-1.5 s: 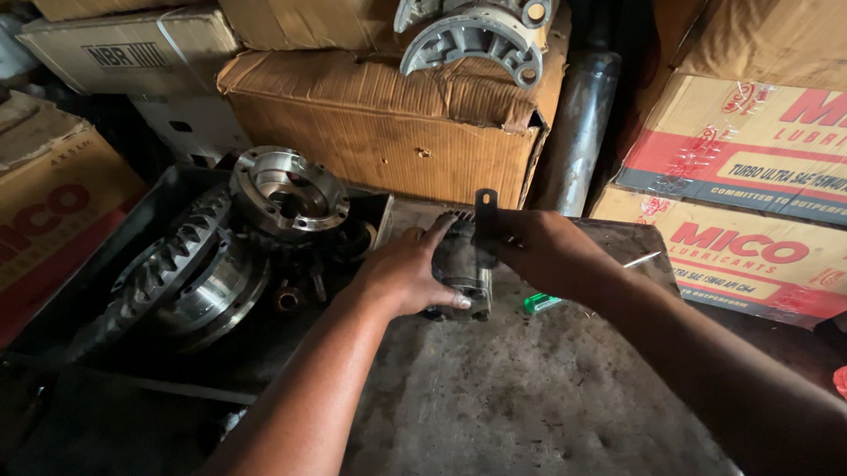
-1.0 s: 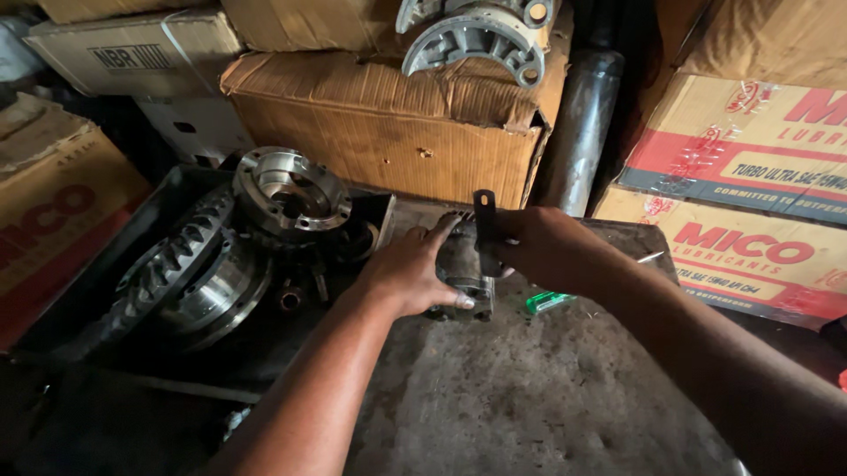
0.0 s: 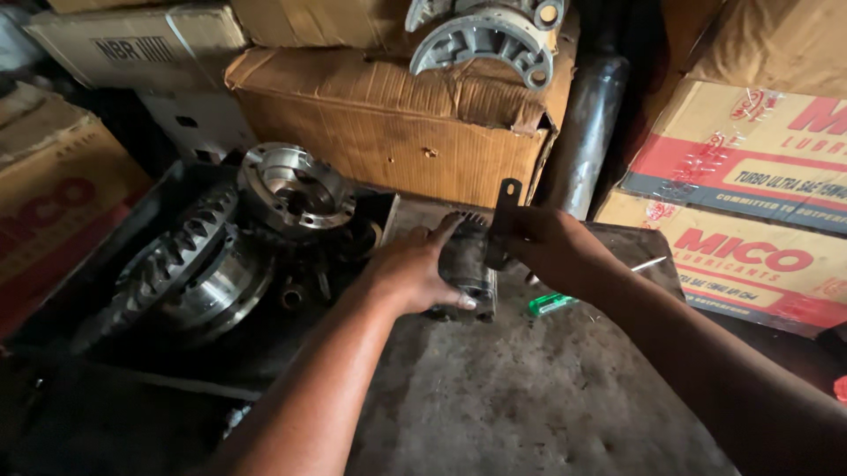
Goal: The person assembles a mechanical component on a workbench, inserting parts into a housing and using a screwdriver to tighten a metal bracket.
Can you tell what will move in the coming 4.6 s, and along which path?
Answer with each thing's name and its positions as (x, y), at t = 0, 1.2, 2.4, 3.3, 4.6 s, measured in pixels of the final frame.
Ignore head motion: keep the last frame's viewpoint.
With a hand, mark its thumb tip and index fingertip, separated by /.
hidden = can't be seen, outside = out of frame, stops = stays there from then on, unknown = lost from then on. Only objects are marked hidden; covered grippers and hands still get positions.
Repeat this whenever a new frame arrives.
flat metal blade with a hole: (503, 222) (501, 232) (520, 235) (530, 241) (538, 228)
left hand: (466, 313)/(453, 208) (467, 312)/(455, 211) (462, 310)/(456, 211) (463, 307)/(457, 211) (488, 291)/(445, 212)
right hand: (500, 239)/(495, 234) (499, 248)/(496, 236) (519, 267)/(502, 255) (536, 256)/(515, 258) (531, 237)/(519, 245)

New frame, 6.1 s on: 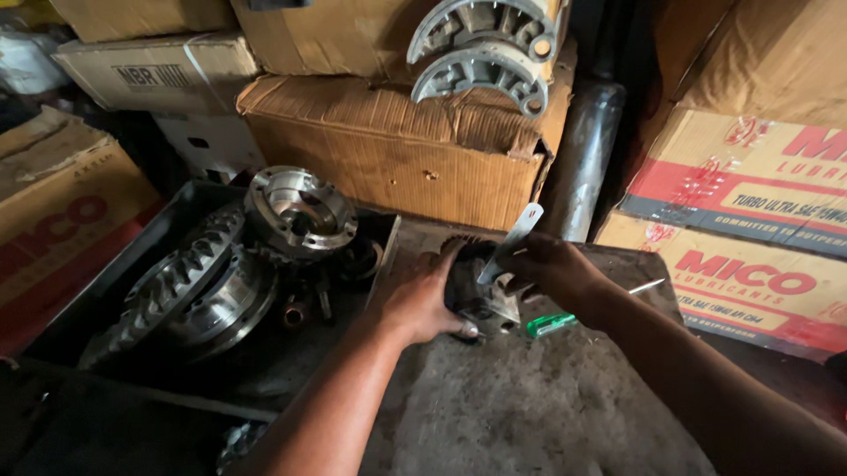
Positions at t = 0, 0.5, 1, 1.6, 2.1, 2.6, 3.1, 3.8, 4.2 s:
flat metal blade with a hole: (510, 243) (509, 241) (513, 242) (523, 240) (545, 266) (535, 269) (541, 269) (550, 274) (551, 263)
right hand: (508, 262)/(503, 261) (509, 260)/(503, 257) (509, 261)/(503, 259) (516, 258)/(509, 254) (521, 285)/(516, 287) (513, 282)/(506, 289) (514, 281)/(506, 288) (513, 287)/(510, 301) (526, 272)/(516, 285)

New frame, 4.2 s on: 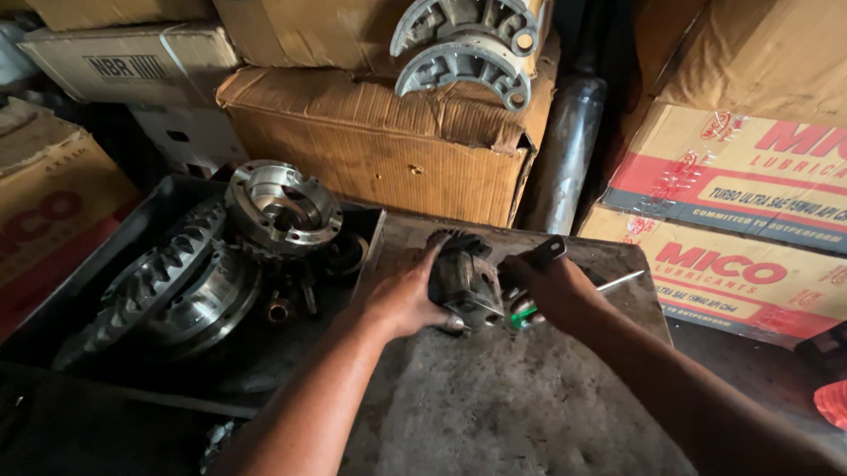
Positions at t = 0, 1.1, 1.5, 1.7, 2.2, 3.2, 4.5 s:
metal gear pump housing: (464, 283) (461, 283) (463, 282) (462, 281) (463, 279) (442, 291) (486, 296)
flat metal blade with a hole: (535, 258) (524, 263) (537, 269) (541, 275) (530, 285) (506, 267) (533, 266)
left hand: (451, 330)/(438, 230) (451, 330)/(436, 230) (445, 325)/(435, 228) (445, 325)/(436, 228) (450, 322)/(437, 226) (434, 340)/(399, 240) (486, 315)/(468, 250)
right hand: (510, 268)/(500, 280) (500, 282)/(501, 284) (513, 284)/(505, 285) (516, 290)/(506, 292) (503, 294)/(496, 299) (486, 276)/(480, 291) (509, 261)/(506, 254)

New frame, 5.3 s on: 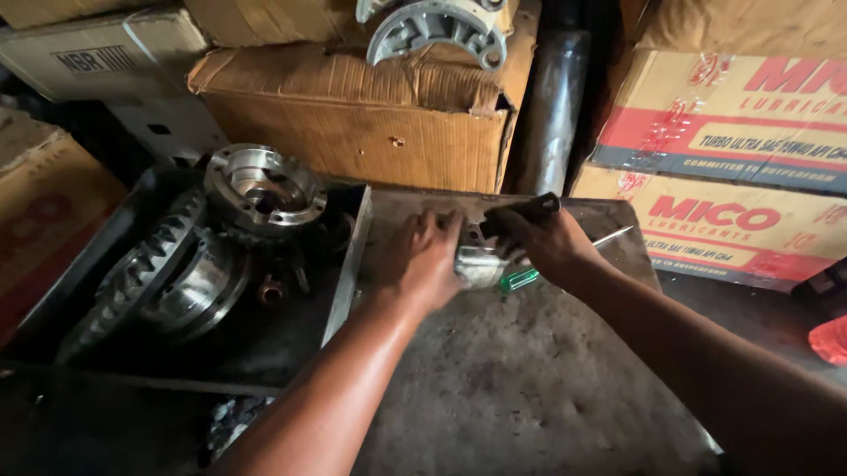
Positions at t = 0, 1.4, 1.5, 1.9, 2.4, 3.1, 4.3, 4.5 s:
metal gear pump housing: (476, 257) (470, 250) (470, 247) (467, 250) (464, 254) (462, 252) stops
flat metal blade with a hole: (521, 216) (501, 237) (501, 238) (502, 232) (503, 234) (503, 237) (498, 236) (505, 235)
left hand: (457, 282)/(454, 219) (483, 258)/(470, 209) (474, 263)/(464, 210) (461, 259)/(449, 222) (466, 266)/(439, 204) (466, 268)/(443, 204) (459, 265)/(425, 197) (460, 265)/(426, 195)
right hand: (500, 212)/(487, 217) (506, 251)/(502, 232) (505, 250)/(500, 234) (500, 244)/(497, 235) (498, 239)/(500, 239) (500, 238)/(504, 240) (497, 245)/(500, 244) (502, 245)/(503, 243)

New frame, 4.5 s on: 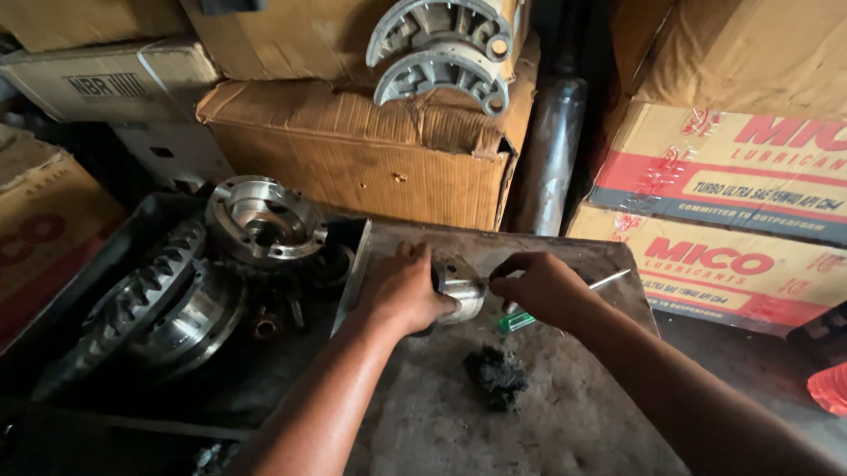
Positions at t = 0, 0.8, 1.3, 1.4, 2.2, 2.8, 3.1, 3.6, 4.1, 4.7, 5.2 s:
metal gear pump housing: (457, 288) (459, 292) (457, 294) (460, 294) (459, 294) (463, 305) stops
flat metal blade with a hole: (500, 278) (501, 278) (496, 281) (492, 268) (495, 266) (497, 264) (487, 263) (478, 262) (481, 261) (476, 260) (497, 264)
left hand: (456, 307)/(423, 237) (452, 312)/(428, 246) (449, 312)/(427, 247) (450, 313)/(429, 247) (455, 311)/(422, 242) (444, 320)/(430, 250) stops
right hand: (497, 288)/(498, 285) (501, 285)/(495, 283) (497, 286)/(490, 284) (492, 277)/(486, 273) (489, 272)/(493, 268) (496, 278)/(489, 268) (484, 274)/(484, 267) (474, 271)/(477, 262) (470, 271)/(475, 264) (468, 270)/(472, 259) (485, 278)/(486, 272)

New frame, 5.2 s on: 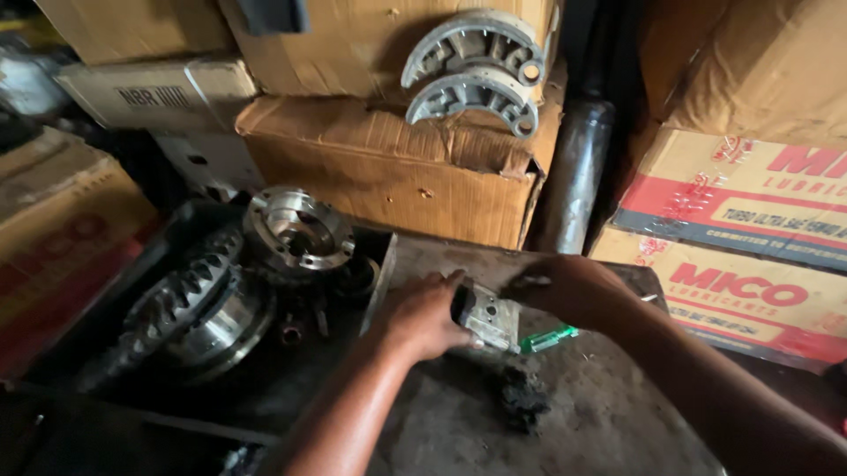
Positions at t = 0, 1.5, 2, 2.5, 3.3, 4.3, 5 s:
flat metal blade with a hole: (524, 283) (536, 290) (518, 289) (519, 286) (510, 279) (519, 284) (541, 299)
right hand: (512, 296)/(513, 291) (527, 302)/(531, 291) (515, 303)/(511, 293) (501, 295)/(499, 287) (508, 290)/(499, 284) (509, 290)/(501, 286) (537, 307)/(528, 299)

